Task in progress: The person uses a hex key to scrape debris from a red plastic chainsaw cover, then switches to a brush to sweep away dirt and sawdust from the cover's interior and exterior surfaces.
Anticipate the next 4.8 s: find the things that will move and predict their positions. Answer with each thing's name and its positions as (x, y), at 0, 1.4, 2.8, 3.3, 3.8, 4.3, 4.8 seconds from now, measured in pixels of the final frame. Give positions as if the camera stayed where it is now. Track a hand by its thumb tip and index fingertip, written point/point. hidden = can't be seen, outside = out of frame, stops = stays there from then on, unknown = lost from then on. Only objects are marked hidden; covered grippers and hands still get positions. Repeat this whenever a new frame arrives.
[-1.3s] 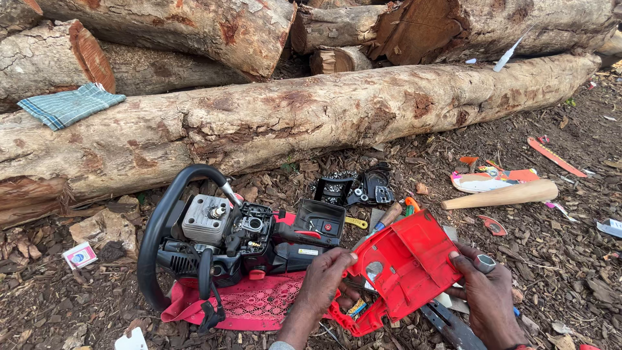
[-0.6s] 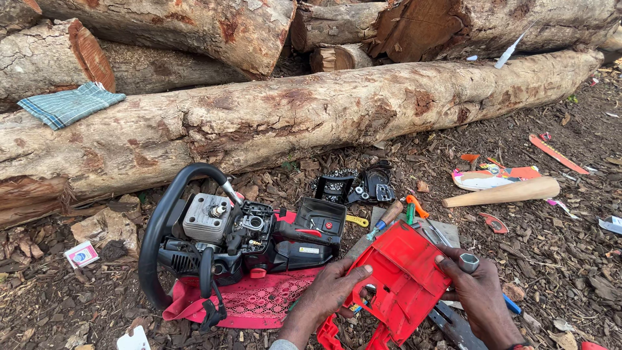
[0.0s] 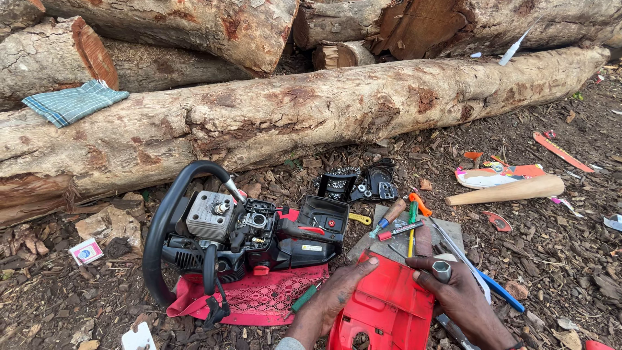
red plastic chainsaw cover: (386, 306) (367, 292) (364, 296) (362, 294) (364, 294) (366, 293) (369, 295)
metal T-shaped hex socket wrench: (437, 269) (418, 269) (418, 268) (403, 275) (393, 273) (393, 272) (405, 272)
left hand: (371, 261)/(380, 273) (344, 235)/(373, 245) (351, 243)/(364, 240) (348, 240)/(365, 239) (350, 239)/(364, 234) (348, 236)/(370, 239) (330, 235)/(367, 239)
right hand: (415, 273)/(407, 264) (415, 269)/(406, 263) (416, 269)/(405, 266) (404, 278)/(393, 270) (397, 295)/(390, 261) (397, 298)/(389, 266) (404, 276)/(396, 267)

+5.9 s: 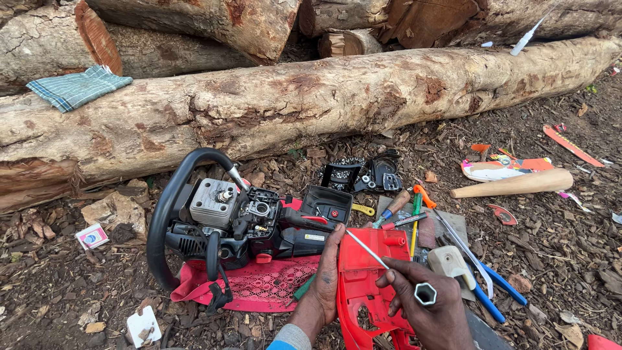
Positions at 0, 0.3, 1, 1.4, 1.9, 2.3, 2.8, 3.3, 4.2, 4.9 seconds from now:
metal T-shaped hex socket wrench: (393, 271) (393, 272) (379, 277) (374, 273) (388, 262) (395, 262) (386, 271) (390, 270) (387, 278) (387, 273)
left hand: (337, 221)/(388, 234) (335, 221)/(383, 230) (329, 220)/(374, 225) (330, 229)/(367, 226) (327, 221)/(365, 217) (326, 227)/(361, 223) (330, 225)/(369, 224) stops
right hand: (391, 277)/(384, 259) (392, 278)/(385, 263) (381, 288)/(376, 267) (376, 287)/(374, 263) (389, 277)/(388, 259) (395, 275)/(391, 256) (388, 277)/(384, 259) (389, 277)/(381, 263) (385, 284)/(382, 269) (390, 284)/(383, 261)

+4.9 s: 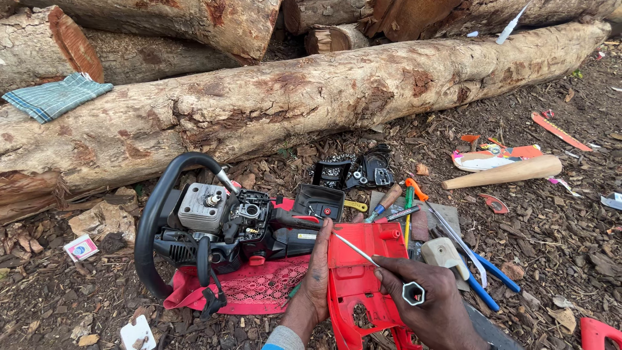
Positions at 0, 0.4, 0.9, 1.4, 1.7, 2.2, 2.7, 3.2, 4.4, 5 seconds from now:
metal T-shaped hex socket wrench: (381, 268) (379, 276) (380, 274) (382, 265) (380, 266) (376, 284) (386, 271) (384, 271) (401, 282) (400, 271)
left hand: (322, 218)/(364, 219) (319, 217)/(362, 217) (320, 217)/(363, 217) (326, 219)/(367, 220) (327, 219)/(367, 221) (319, 215)/(365, 221) (328, 215)/(376, 225) (328, 219)/(370, 225) (338, 219)/(379, 218) (343, 221)/(360, 211)
right hand: (384, 279)/(376, 257) (377, 286)/(372, 269) (378, 281)/(374, 263) (385, 279)/(380, 257) (383, 281)/(378, 263) (376, 293)/(369, 275) (385, 280)/(381, 261) (387, 280)/(382, 263) (395, 285)/(388, 277) (395, 275)/(392, 273)

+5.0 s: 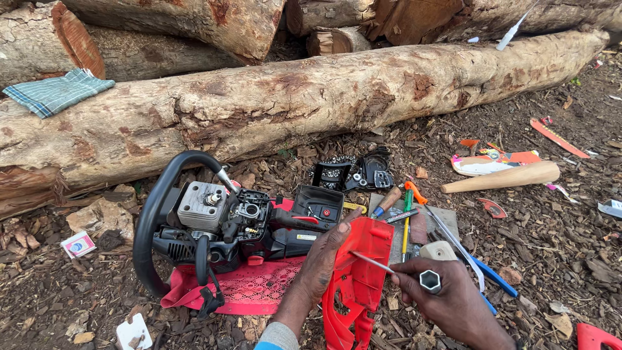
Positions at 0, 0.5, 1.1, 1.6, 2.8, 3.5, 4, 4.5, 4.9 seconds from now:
metal T-shaped hex socket wrench: (398, 273) (419, 255) (432, 251) (419, 255) (405, 254) (415, 250) (412, 251) (410, 253) (400, 265)
left hand: (343, 222)/(360, 213) (342, 220)/(352, 213) (355, 226)/(360, 215) (355, 228)/(363, 218) (353, 225)/(355, 217) (348, 222)/(350, 210) (350, 223)/(350, 212) (348, 222)/(349, 210) (339, 217)/(344, 207)
right hand: (393, 277)/(390, 276) (418, 257)/(416, 254) (434, 248)/(430, 247) (422, 253)/(418, 255) (408, 264)/(405, 251) (413, 259)/(416, 247) (411, 260)/(412, 246) (410, 260)/(412, 251) (401, 270)/(400, 258)

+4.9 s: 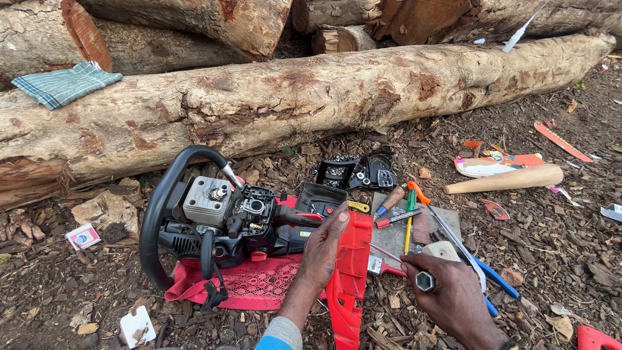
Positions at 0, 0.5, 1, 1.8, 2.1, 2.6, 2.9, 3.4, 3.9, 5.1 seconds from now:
red plastic chainsaw cover: (350, 277) (360, 283) (358, 284) (356, 270) (369, 265) (365, 250) (355, 264) (354, 273) (354, 275) (363, 242)
metal T-shaped hex socket wrench: (402, 263) (407, 251) (393, 272) (403, 278) (426, 260) (433, 246) (417, 255) (388, 277) stops
left hand: (343, 215)/(347, 205) (354, 222)/(364, 216) (349, 223)/(361, 219) (289, 218)/(317, 216) (291, 224)/(308, 225) (319, 215)/(333, 214) (317, 219)/(331, 225) (314, 225)/(332, 231) (313, 225)/(330, 231) (317, 217)/(350, 231)
right hand: (403, 269)/(402, 257) (410, 260)/(406, 246) (396, 277)/(389, 269) (382, 304)/(382, 276) (404, 295)/(401, 272) (431, 246)/(423, 262) (404, 269)/(420, 293) (399, 256)/(393, 268) (396, 256)/(394, 270) (401, 278)/(396, 266)

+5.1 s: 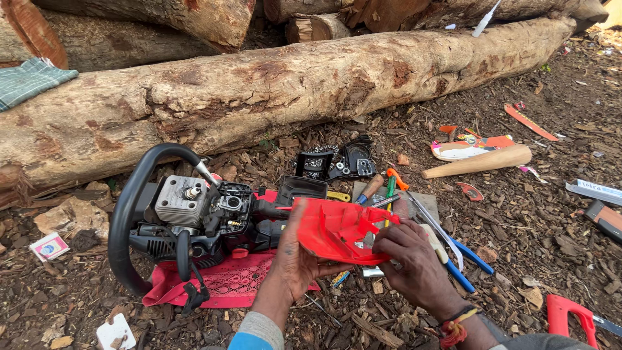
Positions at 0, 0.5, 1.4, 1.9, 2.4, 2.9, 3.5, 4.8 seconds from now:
red plastic chainsaw cover: (345, 231) (337, 212) (335, 220) (347, 236) (345, 231) (355, 212) (375, 215) (340, 251)
red-handled paintbrush: (359, 253) (359, 253) (387, 204) (332, 156) (345, 133) (420, 148) (411, 174) hidden
left hand: (297, 210)/(333, 221) (318, 242)/(311, 225) (299, 231)/(300, 228) (314, 234)/(314, 224) (316, 229)/(316, 218) (310, 226)/(315, 222) (363, 259)/(351, 226) (296, 220)/(310, 233)
right hand: (383, 264)/(377, 252) (398, 234)/(392, 224) (410, 239)/(407, 231) (386, 232)/(373, 196) (404, 211)/(396, 194) (433, 191)/(429, 203) (410, 213)/(413, 209) (428, 199)/(427, 200)

